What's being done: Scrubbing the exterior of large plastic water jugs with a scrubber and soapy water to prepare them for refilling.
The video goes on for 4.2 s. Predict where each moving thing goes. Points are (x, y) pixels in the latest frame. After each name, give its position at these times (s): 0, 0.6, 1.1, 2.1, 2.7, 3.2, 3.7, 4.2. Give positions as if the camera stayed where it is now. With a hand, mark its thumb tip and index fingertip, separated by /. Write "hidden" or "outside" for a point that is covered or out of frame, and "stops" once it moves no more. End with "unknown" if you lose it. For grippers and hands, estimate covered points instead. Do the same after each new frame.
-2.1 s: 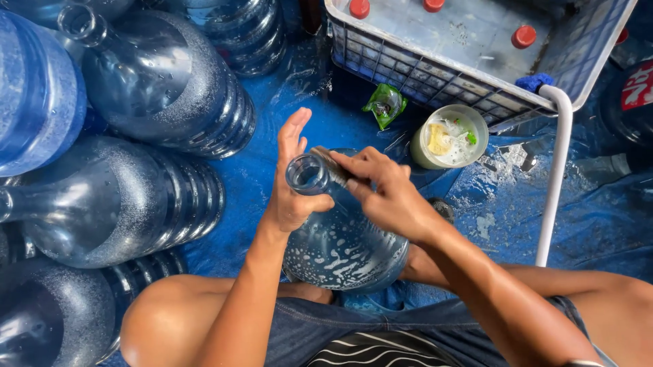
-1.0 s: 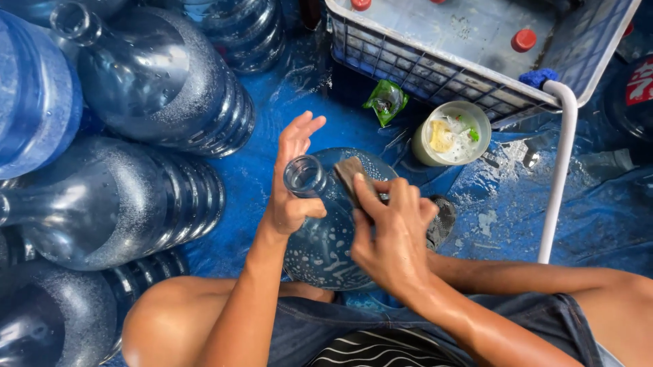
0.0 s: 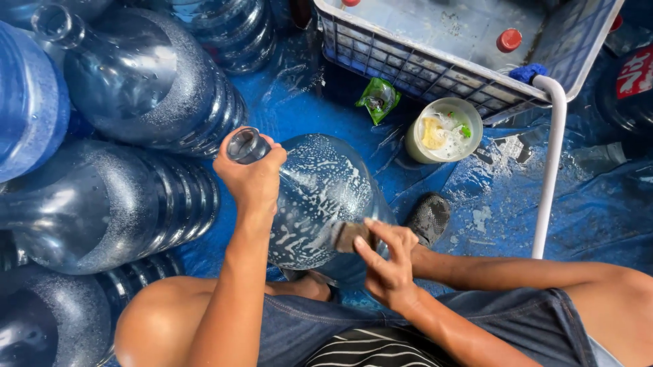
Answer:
blue plastic water jug: (318, 206) (313, 210) (320, 212) (325, 217) (322, 210) (323, 216) (333, 201) (344, 199)
brown scrubber: (353, 238) (353, 202) (325, 254) (374, 191) (339, 244) (367, 172) (314, 223) (456, 122)
left hand: (285, 151)/(260, 133) (280, 154)/(262, 135) (287, 163)/(269, 140) (294, 169)/(274, 140) (294, 168)/(276, 140) (298, 179)/(283, 153) (307, 177)/(293, 152) (320, 177)/(308, 152)
right hand: (375, 244)/(362, 232) (372, 227)/(356, 212) (359, 266)/(335, 248) (385, 224)/(368, 202) (372, 265)/(348, 237) (391, 207)/(360, 184) (373, 234)/(327, 212) (453, 135)/(452, 124)

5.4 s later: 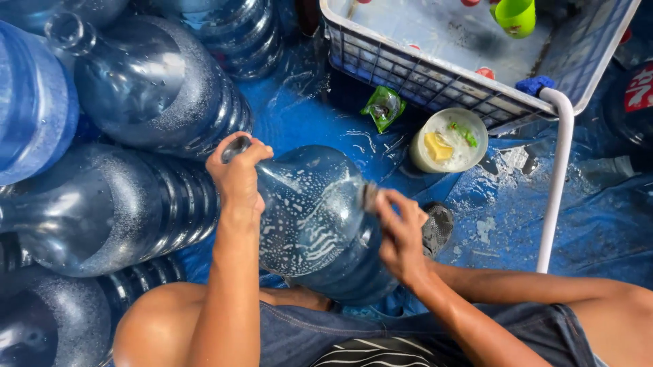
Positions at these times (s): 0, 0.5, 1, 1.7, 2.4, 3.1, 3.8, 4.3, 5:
blue plastic water jug: (318, 218) (323, 210) (324, 208) (319, 215) (321, 206) (321, 211) (314, 207) (315, 207) (328, 196)
brown scrubber: (371, 198) (375, 180) (318, 227) (322, 156) (357, 186) (372, 196) (332, 209) (339, 174) (447, 123)
left hand: (274, 149)/(251, 137) (292, 177)/(275, 153) (294, 179)/(285, 157) (309, 173)/(298, 127) (290, 145)/(253, 117) (284, 150)/(263, 130) (301, 189)/(284, 165) (297, 188)/(287, 160) (284, 174)/(263, 151)
right hand: (384, 226)/(362, 204) (396, 218)/(373, 189) (364, 251)/(325, 214) (336, 191)/(332, 149) (386, 219)/(357, 185) (381, 225)/(365, 205) (377, 227)/(334, 197) (376, 222)/(343, 180) (451, 153)/(443, 126)

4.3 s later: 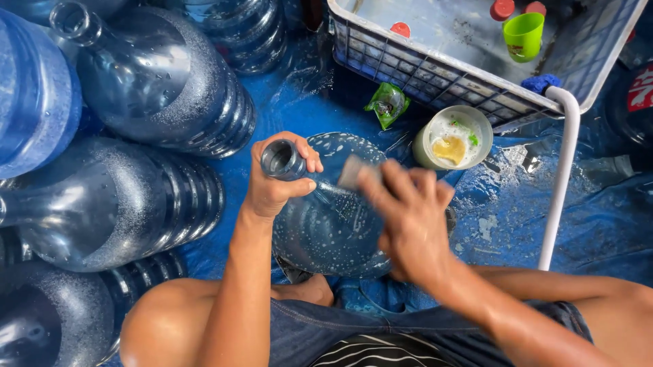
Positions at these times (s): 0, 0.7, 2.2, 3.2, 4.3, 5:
blue plastic water jug: (331, 206) (341, 195) (339, 180) (333, 182) (332, 195) (332, 193)
brown scrubber: (355, 173) (460, 124) (396, 195) (386, 179) (394, 178) (396, 178)
left hand: (312, 186)/(304, 158) (298, 172)/(277, 149) (258, 153)/(228, 146) (256, 162)/(229, 157) (268, 171)/(242, 150) (266, 167)/(242, 145)
right hand: (391, 223)/(359, 179) (463, 155)/(456, 127) (396, 221)/(396, 190) (379, 215)/(384, 180) (391, 204)/(397, 173) (393, 208)/(397, 175)

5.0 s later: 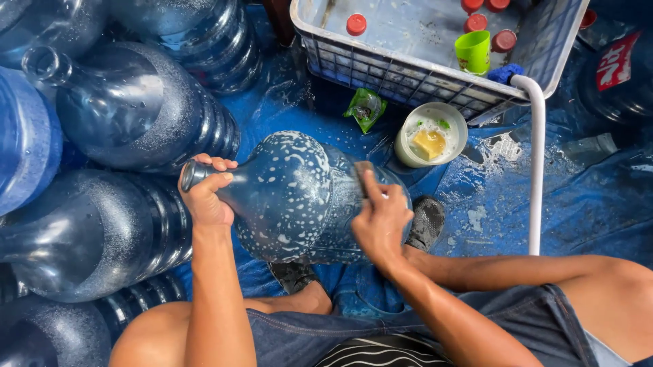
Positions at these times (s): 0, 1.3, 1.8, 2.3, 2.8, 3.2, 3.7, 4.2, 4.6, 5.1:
brown scrubber: (364, 177) (381, 176) (385, 177) (395, 188) (399, 193) (383, 164) (399, 184) (357, 203) (368, 206) (339, 175)
left hand: (235, 181)/(209, 163) (226, 169)/(202, 159) (220, 169)/(196, 163) (224, 169)/(200, 162) (223, 167)/(200, 159) (230, 169)/(205, 157) (224, 169)/(202, 164) (214, 169)/(195, 166) (214, 168)/(194, 166) (230, 173)/(209, 166)
right hand: (365, 206)/(364, 174) (377, 200)/(378, 171) (374, 202)/(378, 174) (385, 211)/(387, 182) (387, 216)/(393, 189) (386, 175)/(382, 161) (393, 206)/(398, 183) (376, 228)/(356, 205) (381, 233)/(361, 214) (331, 204)/(338, 179)

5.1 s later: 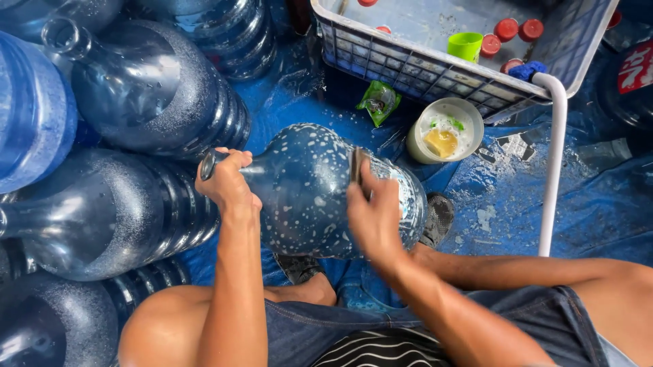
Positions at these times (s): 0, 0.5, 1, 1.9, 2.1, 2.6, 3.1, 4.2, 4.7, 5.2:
blue plastic water jug: (321, 194) (323, 193) (326, 181) (316, 180) (318, 184) (314, 189) (312, 193) (322, 186) stops
brown scrubber: (358, 166) (365, 150) (373, 167) (358, 188) (372, 161) (352, 178) (365, 178) (363, 187) (362, 202) (358, 202)
left hand: (249, 160)/(228, 152) (265, 172)/(240, 153) (273, 155)/(242, 133) (248, 140)/(220, 137) (250, 142)/(222, 137) (259, 150)/(237, 139) (254, 153)/(231, 142) (244, 154)/(211, 156) (244, 149)/(216, 148) (247, 148)/(220, 144)
right hand: (349, 195)/(356, 170) (369, 173)/(373, 151) (364, 194)/(372, 166) (363, 206)/(364, 179) (373, 189)/(372, 161) (364, 200)/(361, 171) (378, 198)/(367, 176) (346, 211)/(359, 184) (344, 215)/(360, 188) (356, 221)/(363, 190)

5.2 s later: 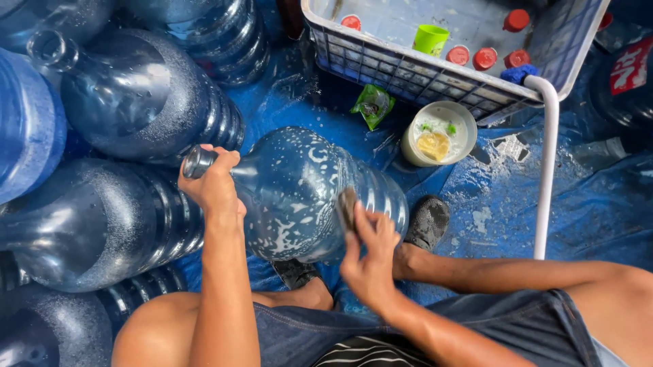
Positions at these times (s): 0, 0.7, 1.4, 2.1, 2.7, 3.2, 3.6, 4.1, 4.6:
blue plastic water jug: (308, 194) (307, 205) (310, 187) (308, 186) (309, 196) (308, 199) (316, 210) (308, 192) (306, 195)
brown scrubber: (347, 207) (348, 194) (362, 165) (350, 212) (363, 172) (353, 196) (353, 158) (357, 152) (356, 166)
left hand: (235, 152)/(208, 148) (248, 157)/(221, 140) (259, 176)/(228, 158) (240, 139)/(203, 131) (247, 152)/(221, 144) (245, 151)/(214, 136) (268, 163)/(241, 151) (259, 171)/(232, 152) (253, 174)/(230, 153)
right hand: (346, 226)/(352, 195) (355, 216)/(354, 189) (361, 187)/(371, 165) (354, 225)/(358, 204) (369, 200)/(366, 177) (352, 226)/(357, 194) (361, 167)/(362, 157) (359, 180)/(363, 154) (369, 188)/(362, 155)

